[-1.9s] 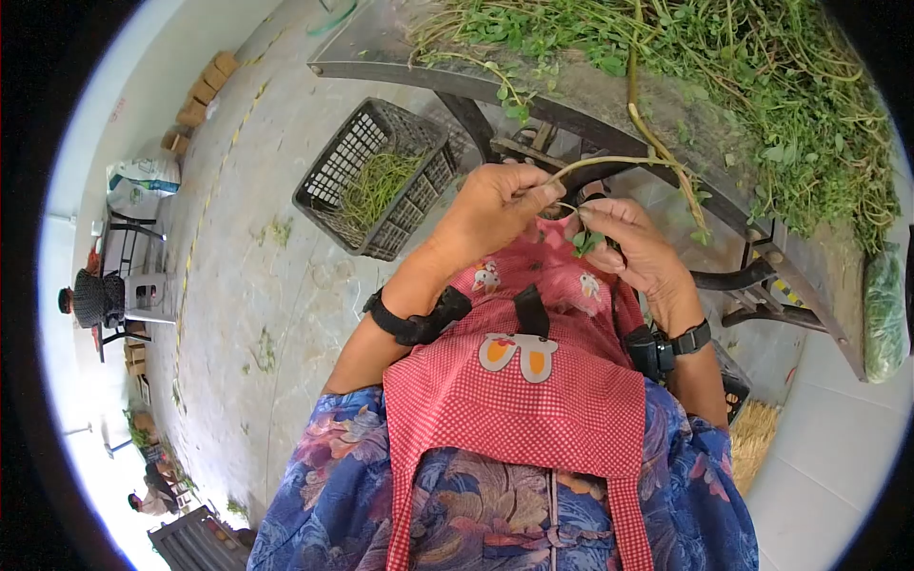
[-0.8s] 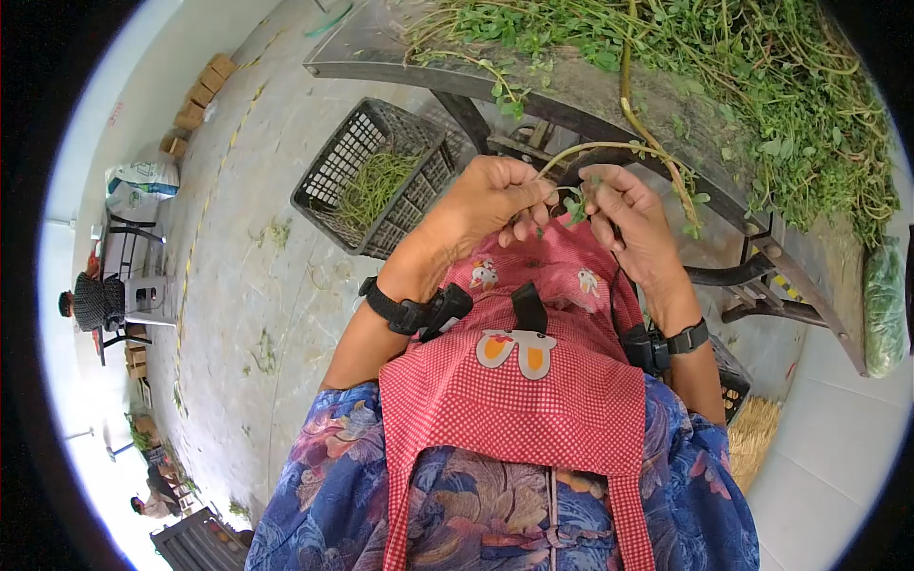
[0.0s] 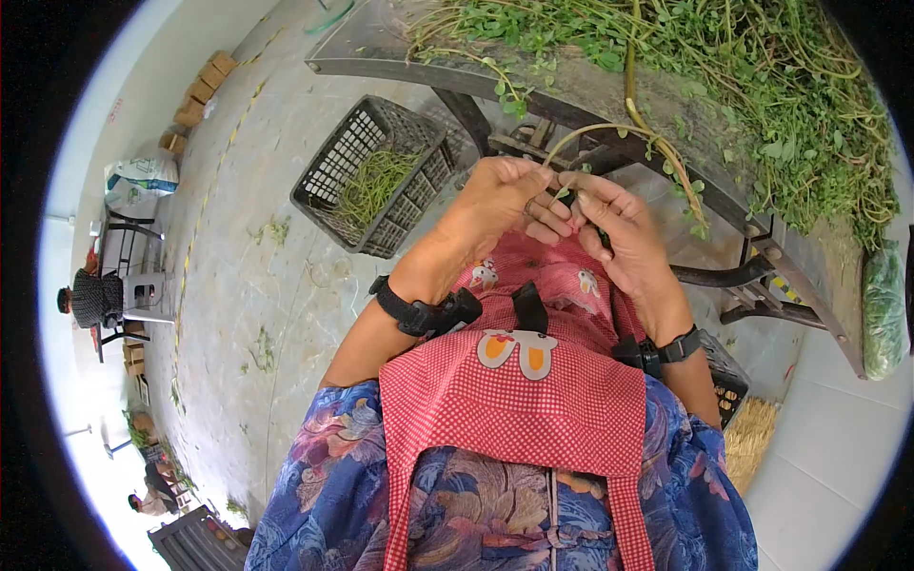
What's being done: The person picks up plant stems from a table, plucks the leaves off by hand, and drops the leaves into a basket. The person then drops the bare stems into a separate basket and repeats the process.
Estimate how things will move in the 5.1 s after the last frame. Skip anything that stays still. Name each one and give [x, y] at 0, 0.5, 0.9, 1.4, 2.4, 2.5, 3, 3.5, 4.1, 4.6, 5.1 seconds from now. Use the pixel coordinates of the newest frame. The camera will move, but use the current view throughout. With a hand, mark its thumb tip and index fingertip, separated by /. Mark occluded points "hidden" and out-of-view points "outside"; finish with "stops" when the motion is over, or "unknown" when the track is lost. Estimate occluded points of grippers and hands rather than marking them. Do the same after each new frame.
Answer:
long arched plant stem: [578, 131] [582, 136] [580, 135] [577, 134] [577, 135] [581, 132] [583, 132] [584, 137] [564, 183] [541, 166] [557, 180]
handful of plucked leaves: hidden hidden hidden hidden [628, 210] [616, 215] hidden hidden hidden [624, 187] hidden
left hand: [553, 172]/[566, 188] [553, 175]/[565, 189] [556, 170]/[569, 186] [548, 168]/[558, 187] [556, 177]/[562, 199] [556, 174]/[565, 195] [559, 173]/[569, 195] [557, 178]/[565, 202] [526, 178]/[533, 177] [539, 183]/[542, 195] [553, 190]/[557, 198]
right hand: [586, 198]/[570, 186] [594, 188]/[587, 182] [571, 189]/[567, 178] [604, 187]/[598, 172] [628, 178]/[624, 189] [619, 180]/[610, 185] [613, 178]/[601, 164] [624, 170]/[608, 172] [575, 173]/[570, 175] [598, 166]/[590, 146] [598, 153]/[579, 167]

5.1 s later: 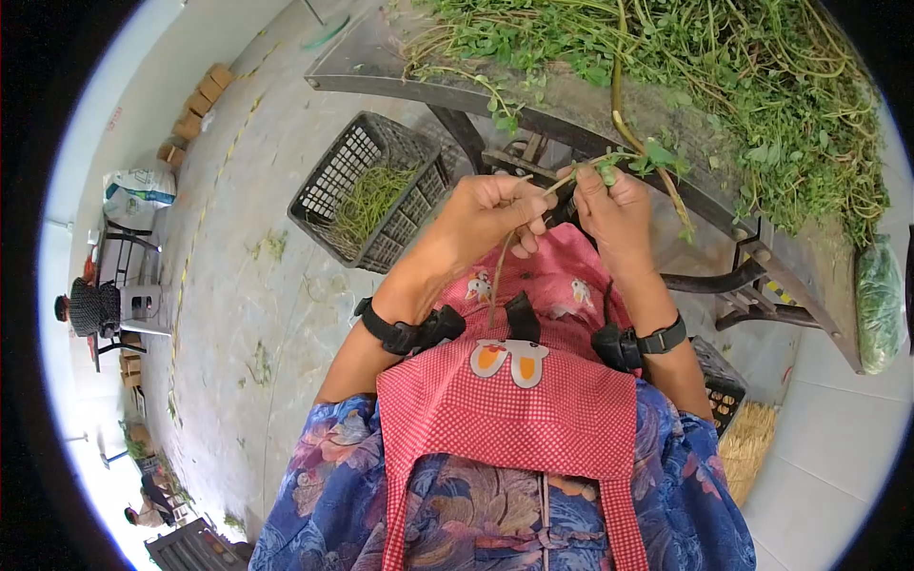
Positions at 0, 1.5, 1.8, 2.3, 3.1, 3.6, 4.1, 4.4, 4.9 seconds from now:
long arched plant stem: [547, 191] [538, 189] [536, 190] [528, 210] [497, 208] [478, 225] [464, 225] [454, 203] [370, 184]
handful of plucked leaves: hidden hidden [601, 231] [586, 241] [570, 239] [568, 193] [536, 207] [525, 209] [623, 228]
left hand: [543, 201]/[548, 209] [533, 197]/[535, 196] [529, 199]/[533, 200] [540, 214]/[541, 217] [542, 187]/[540, 205] [468, 127]/[499, 148] [418, 125]/[450, 140] [401, 130]/[428, 138] [314, 141]/[332, 145]
right hand: [585, 165]/[568, 178] [555, 216]/[554, 226] [604, 197]/[585, 200] [569, 212]/[566, 232] [539, 248]/[542, 249] [554, 209]/[549, 224] [528, 231]/[518, 230] [510, 240]/[499, 233] [611, 244]/[610, 256]

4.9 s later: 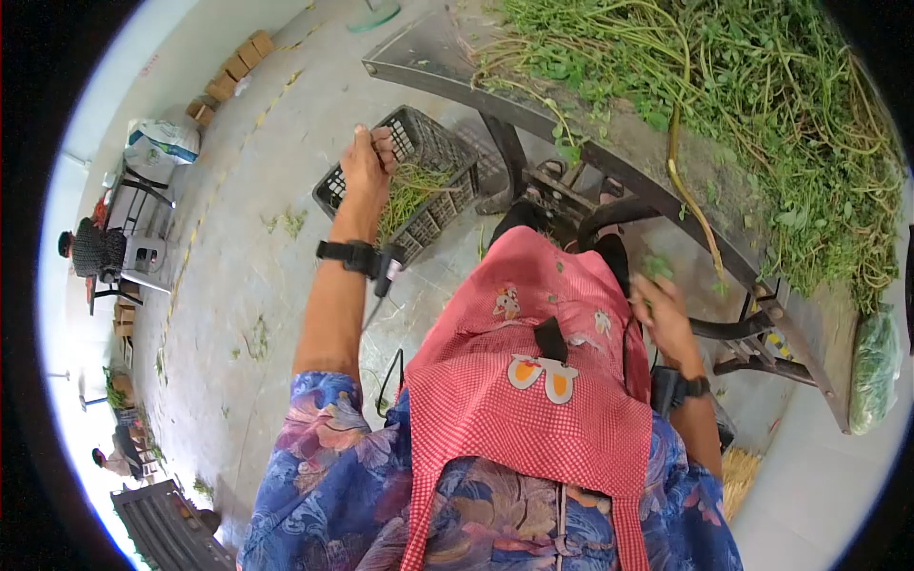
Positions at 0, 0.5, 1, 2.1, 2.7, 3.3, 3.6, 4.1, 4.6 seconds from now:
handful of plucked leaves: [656, 270] [687, 423] hidden hidden hidden hidden hidden hidden hidden
short thin plant stem: hidden hidden hidden [648, 85] [620, 194] [627, 218] [607, 220] [595, 235] [559, 190]
left hand: [364, 128]/[381, 136] [450, 68]/[441, 58] [480, 32]/[477, 27] [607, 99]/[606, 105] [587, 203]/[588, 211] [604, 215]/[606, 233] [584, 219]/[581, 232] [576, 231]/[572, 232] [530, 202]/[537, 212]
right hand: [643, 283]/[639, 294] [711, 409]/[706, 412] [696, 375]/[691, 371] [649, 261]/[644, 247] [647, 207]/[655, 182] [617, 241]/[618, 212] [619, 249]/[622, 240] [618, 246]/[608, 237] [634, 233]/[624, 230]

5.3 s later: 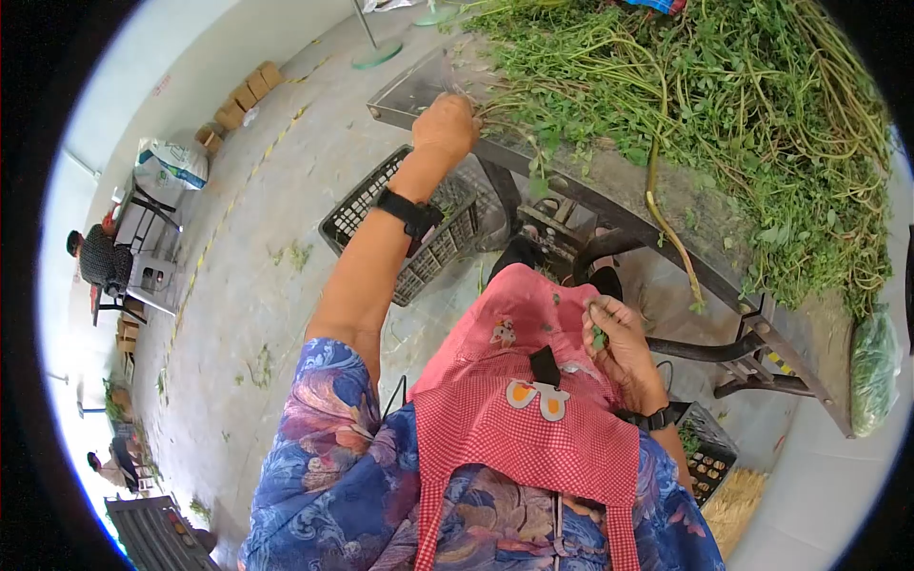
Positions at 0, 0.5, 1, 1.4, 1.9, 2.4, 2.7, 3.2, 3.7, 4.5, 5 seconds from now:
thin sprig with leafy tip: [533, 144] [616, 209] [585, 175] [564, 154] [541, 134] [545, 118] [580, 98] [636, 172] [625, 293] [635, 258] [620, 262]
long tangled leafy stem: hidden [543, 161] [545, 180] [548, 175] [669, 2] hidden hidden hidden hidden hidden hidden
small bunch of plucked leaves: [597, 337] [602, 327] [591, 286] [576, 245] hidden hidden hidden hidden hidden hidden [629, 323]
left hand: [476, 120]/[468, 110] [549, 195]/[554, 195] [565, 212]/[564, 213] [528, 152]/[515, 111] [522, 105]/[521, 100] [509, 85]/[511, 74] [553, 63]/[532, 67] [622, 150]/[593, 151] [599, 277]/[582, 270] [590, 270]/[597, 300] [577, 269]/[581, 301]
right hand: [595, 308]/[586, 304] [592, 294]/[583, 290] [583, 244]/[566, 245] [567, 199]/[548, 209] [779, 49]/[750, 42] [732, 199]/[727, 210] [751, 182]/[754, 177] [656, 180]/[662, 177] [638, 247]/[633, 271] [611, 264]/[594, 267] [637, 272]/[620, 249]

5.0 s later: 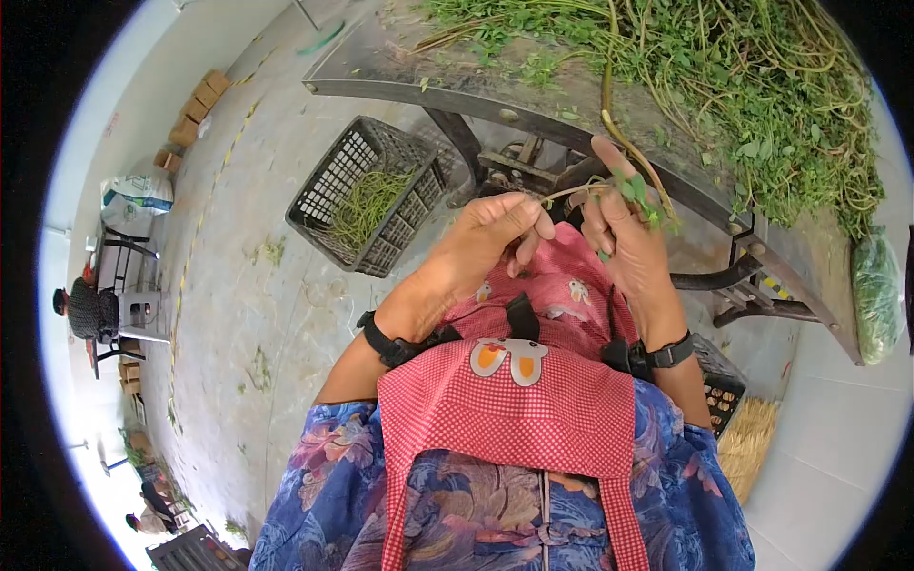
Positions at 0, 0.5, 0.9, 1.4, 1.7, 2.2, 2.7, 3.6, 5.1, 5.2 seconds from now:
thin sprig with leafy tip: [586, 187] [564, 185] [567, 216] [560, 219] [538, 199] [535, 205] [469, 142] hidden hidden hidden
small bunch of plucked leaves: [604, 253] hidden hidden hidden [632, 238] [571, 215] [710, 234] hidden hidden hidden
branched leafy stem: hidden hidden hidden hidden hidden hidden hidden [670, 65] [623, 41] [602, 32]
curved green stem piece: hidden hidden hidden hidden hidden hidden hidden hidden [718, 67] [737, 99]
left hand: [534, 200]/[546, 236] [528, 200]/[528, 226] [541, 217]/[536, 240] [541, 231]/[538, 237] [523, 215]/[524, 233] [530, 209]/[535, 235] [476, 144]/[467, 181] [545, 97]/[553, 149] [629, 57]/[630, 71] [618, 62]/[616, 82]
right hand: [604, 193]/[582, 172] [591, 218]/[592, 222] [598, 206]/[572, 215] [572, 226]/[569, 233] [605, 208]/[598, 222] [539, 213]/[531, 208] [681, 220]/[683, 222] [697, 107]/[697, 108] [718, 86]/[702, 90] [737, 102]/[725, 104]

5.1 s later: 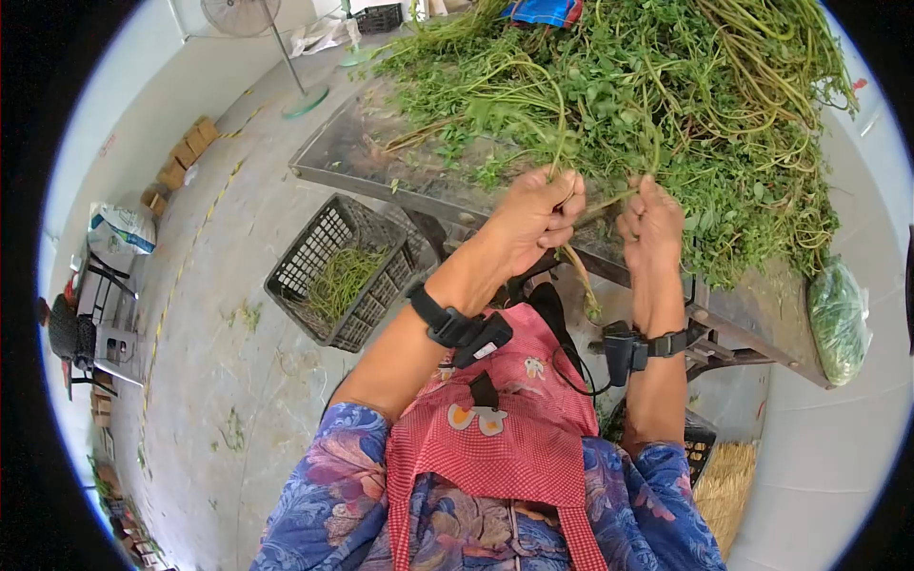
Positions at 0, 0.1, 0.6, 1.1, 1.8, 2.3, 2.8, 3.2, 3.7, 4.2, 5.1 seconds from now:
branched leafy stem: [560, 154] [540, 150] [564, 225] [571, 234] [554, 262] [563, 300] [565, 286] [566, 334] [550, 290] [552, 297] [562, 279]
curved green stem piece: [653, 157] [673, 182] [665, 225] stops
bunch of broad plucked leaves: hidden hidden hidden hidden [615, 300] [597, 338] [608, 302] [615, 307] [623, 314] [625, 320] [573, 323]
left hand: [565, 168]/[565, 182] [554, 177]/[551, 195] [561, 245]/[560, 265] [567, 267]/[560, 288] [534, 294]/[523, 314] [544, 319]/[524, 343] [555, 306]/[535, 330] [538, 350]/[517, 368] [536, 327]/[531, 346] [543, 335]/[539, 348] [546, 327]/[568, 317]
right hand: [652, 175]/[637, 181] [673, 184]/[662, 188] [622, 227]/[614, 228] [599, 243]/[595, 246] [640, 274]/[601, 247] [580, 300]/[557, 287] [583, 294]/[588, 288] [631, 350]/[629, 354] [590, 297]/[575, 286] [632, 280]/[619, 287] [538, 324]/[538, 313]

